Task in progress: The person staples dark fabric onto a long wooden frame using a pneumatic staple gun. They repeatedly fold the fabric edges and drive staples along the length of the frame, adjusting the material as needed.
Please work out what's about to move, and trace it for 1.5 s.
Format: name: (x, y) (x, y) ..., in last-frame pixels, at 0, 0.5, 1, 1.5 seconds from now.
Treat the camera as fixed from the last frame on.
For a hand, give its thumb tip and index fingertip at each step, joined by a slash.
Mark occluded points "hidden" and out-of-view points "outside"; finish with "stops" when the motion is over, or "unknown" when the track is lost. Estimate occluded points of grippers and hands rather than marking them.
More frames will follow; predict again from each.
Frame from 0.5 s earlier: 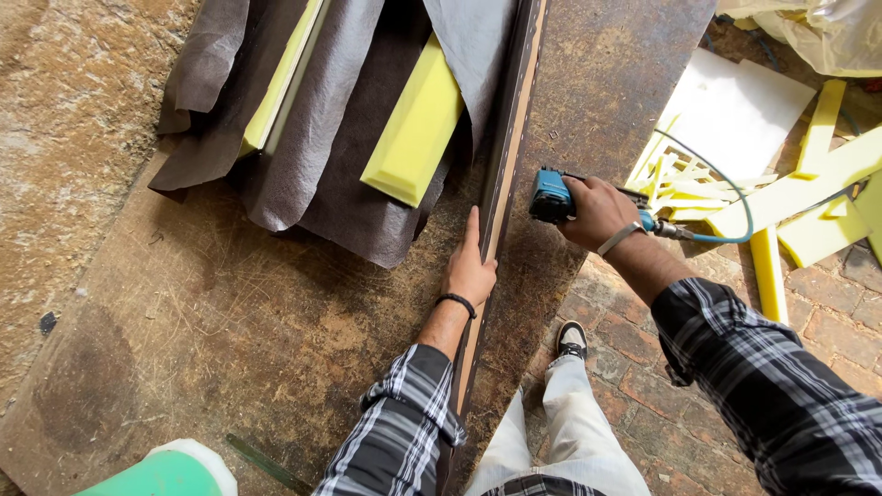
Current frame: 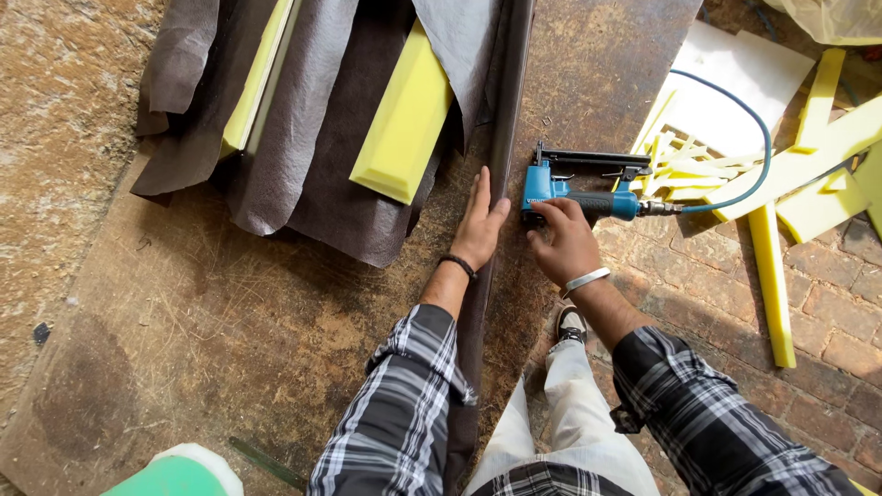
blue pneumatic staple gun: (576, 190) (575, 193) (567, 192) (549, 220)
long wooden frame wrapped in dark fabric: (495, 204) (497, 229) (490, 230) (490, 246)
left hand: (514, 208)/(482, 167) (499, 293)/(472, 238) (491, 288)/(468, 231) (490, 291)/(467, 234)
right hand: (531, 242)/(538, 211) (505, 244)/(501, 252) (556, 232)/(564, 173) (544, 246)/(558, 233)

